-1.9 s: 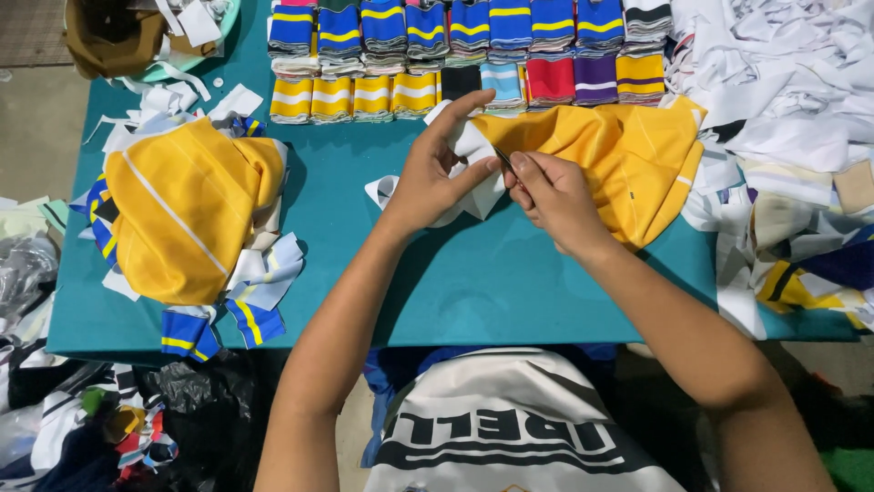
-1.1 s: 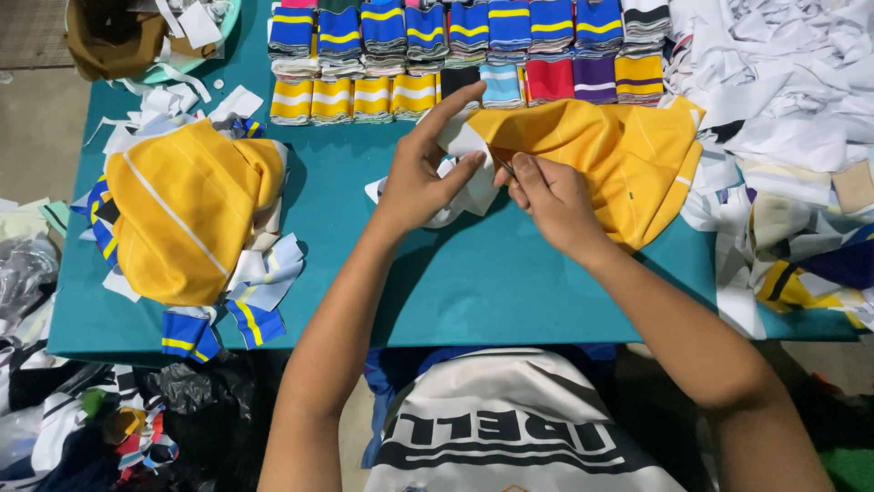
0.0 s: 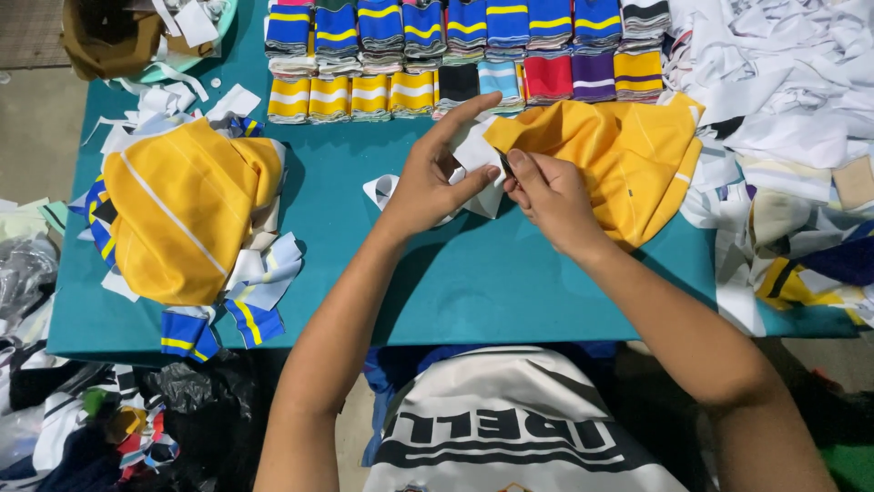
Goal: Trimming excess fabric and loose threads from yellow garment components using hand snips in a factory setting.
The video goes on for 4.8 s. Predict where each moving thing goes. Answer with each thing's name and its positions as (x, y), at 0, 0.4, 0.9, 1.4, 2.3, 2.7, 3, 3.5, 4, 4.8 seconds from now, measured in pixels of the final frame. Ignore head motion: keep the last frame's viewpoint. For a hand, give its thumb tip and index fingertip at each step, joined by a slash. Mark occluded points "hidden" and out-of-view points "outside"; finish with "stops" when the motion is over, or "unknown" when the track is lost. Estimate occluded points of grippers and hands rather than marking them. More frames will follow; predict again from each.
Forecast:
yellow garment piece with white trim: (598, 148) (600, 149) (600, 149) (602, 149) (603, 149) (603, 148) (604, 149) (604, 140) (508, 73) (544, 164)
thread snips: (508, 165) (507, 167) (509, 167) (510, 167) (510, 168) (511, 167) (511, 166) (546, 173) (665, 119) (673, 142)
left hand: (502, 169)/(496, 94) (502, 174)/(498, 97) (503, 182)/(506, 104) (510, 188)/(512, 109) (511, 194)/(515, 115) (511, 196)/(516, 115) (511, 197)/(516, 118) (499, 182)/(497, 102) (358, 87)/outside (479, 160)/(431, 194)
right hand: (516, 148)/(507, 190) (515, 149)/(510, 195) (514, 146)/(521, 202) (512, 146)/(520, 201) (510, 145)/(520, 201) (511, 147)/(522, 201) (509, 144)/(519, 200) (508, 156)/(517, 185) (635, 116)/(626, 84) (652, 144)/(654, 130)

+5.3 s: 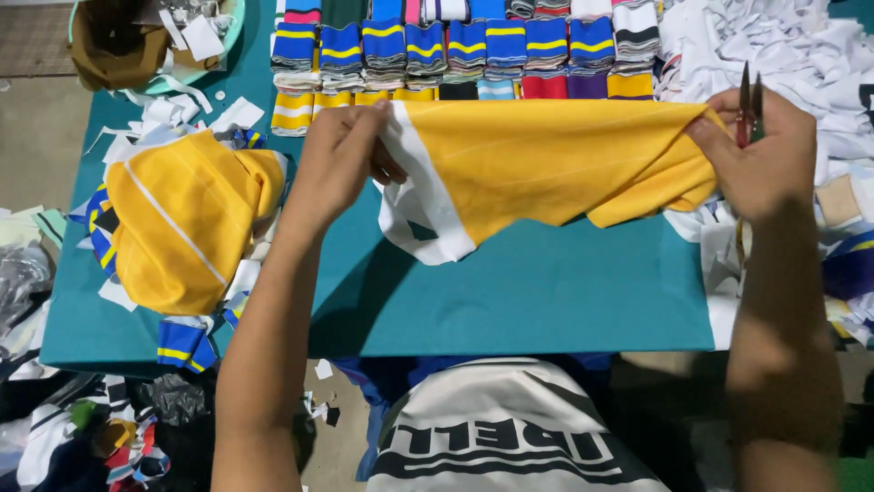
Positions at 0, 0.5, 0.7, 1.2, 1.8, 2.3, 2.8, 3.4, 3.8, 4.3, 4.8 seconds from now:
yellow garment piece with white trim: (539, 161) (514, 181) (552, 141) (536, 189) (546, 194) (563, 151) (586, 126) (591, 122) (602, 122) (593, 124) (594, 119)
thread snips: (750, 112) (667, 170) (832, 94) (693, 180) (643, 167) (625, 133) (547, 158) (557, 154) (570, 153) (541, 177) (555, 170)
left hand: (383, 104)/(392, 158) (389, 166)/(373, 190) (340, 101)/(357, 121) (415, 173)/(437, 190) (437, 218)/(443, 205) (501, 160)/(500, 135) (506, 190)/(494, 187) (497, 160)/(495, 175) (518, 198)/(503, 178) (509, 179)/(497, 162) (497, 162)/(500, 155)
right hand: (692, 125)/(703, 115) (640, 171)/(635, 157) (770, 99)/(773, 89) (677, 193)/(666, 160) (630, 171)/(645, 164) (586, 133)/(592, 113) (522, 162)/(525, 163) (529, 154)/(541, 165) (529, 155)/(549, 165) (516, 186)/(527, 183) (553, 159)/(544, 156)

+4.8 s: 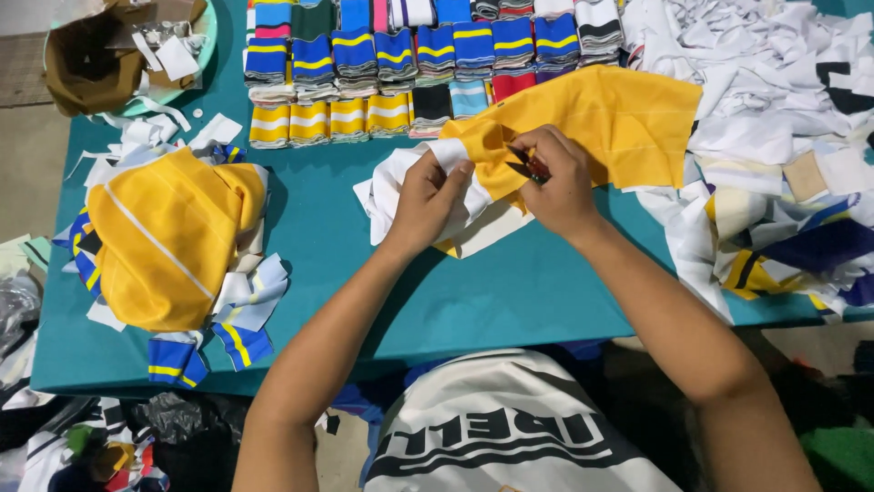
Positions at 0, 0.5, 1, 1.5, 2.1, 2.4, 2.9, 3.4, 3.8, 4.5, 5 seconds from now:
yellow garment piece with white trim: (560, 113) (558, 117) (534, 120) (542, 113) stops
thread snips: (527, 165) (524, 168) (628, 83) (524, 144) (486, 170) stops
left hand: (468, 161)/(472, 154) (469, 159)/(478, 158) (433, 138)/(437, 122) (460, 163)/(438, 130) (465, 170)/(437, 127) (477, 173)/(446, 121) (476, 171)/(445, 120) (476, 173)/(446, 122) (472, 167)/(440, 122) (476, 173)/(453, 126) (477, 178)/(451, 130)
right hand: (525, 155)/(515, 152) (508, 168)/(505, 158) (618, 75)/(622, 78) (512, 151)/(500, 147) (495, 151)/(492, 202) (488, 156)/(489, 203) (488, 162)/(488, 204) (489, 161)/(491, 204) (498, 165)/(488, 196) (492, 159)/(495, 205) (490, 158)/(498, 205)

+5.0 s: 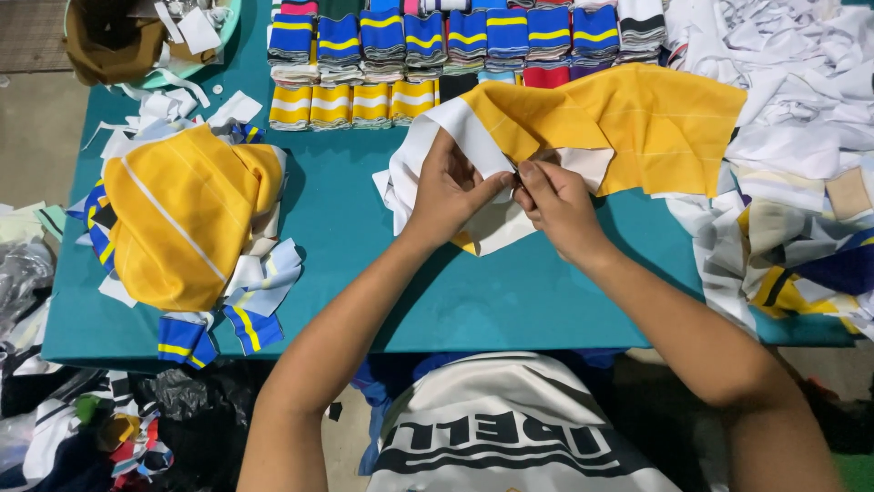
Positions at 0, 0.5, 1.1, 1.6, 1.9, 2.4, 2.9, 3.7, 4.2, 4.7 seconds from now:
yellow garment piece with white trim: (580, 116) (582, 115) (582, 115) (581, 116) (581, 116) (583, 118) (587, 119) (578, 119) (569, 126) (607, 103)
thread snips: (516, 171) (517, 171) (519, 171) (521, 171) (521, 170) (523, 172) (527, 176) (550, 184) (624, 136) hidden
left hand: (504, 174)/(480, 122) (505, 180)/(482, 127) (506, 177)/(480, 129) (512, 189)/(489, 128) (511, 189)/(491, 127) (515, 191)/(492, 129) (518, 200)/(503, 146) (504, 183)/(478, 129) (465, 122)/(472, 126) (495, 104)/(512, 121)
right hand: (519, 154)/(524, 204) (519, 154)/(523, 205) (526, 156)/(521, 198) (525, 155)/(526, 202) (526, 156)/(526, 201) (529, 156)/(528, 198) (530, 155)/(535, 196) (513, 169)/(526, 177) (610, 142)/(607, 122) (722, 54)/outside

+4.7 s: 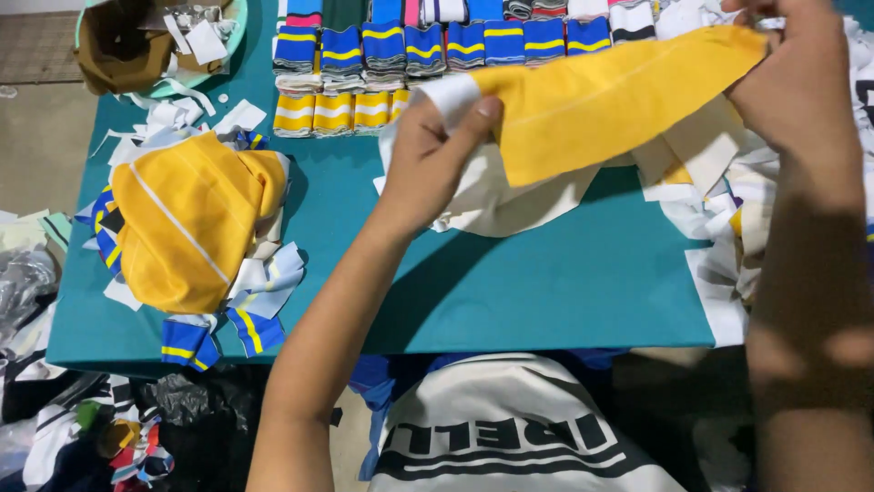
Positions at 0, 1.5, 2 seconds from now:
yellow garment piece with white trim: (601, 107) (592, 137) (591, 133)
left hand: (494, 106)/(510, 123) (519, 184)/(512, 153) (515, 169)/(513, 129)
right hand: (711, 61)/(723, 4) (528, 153)/(518, 197) (531, 153)/(518, 200)

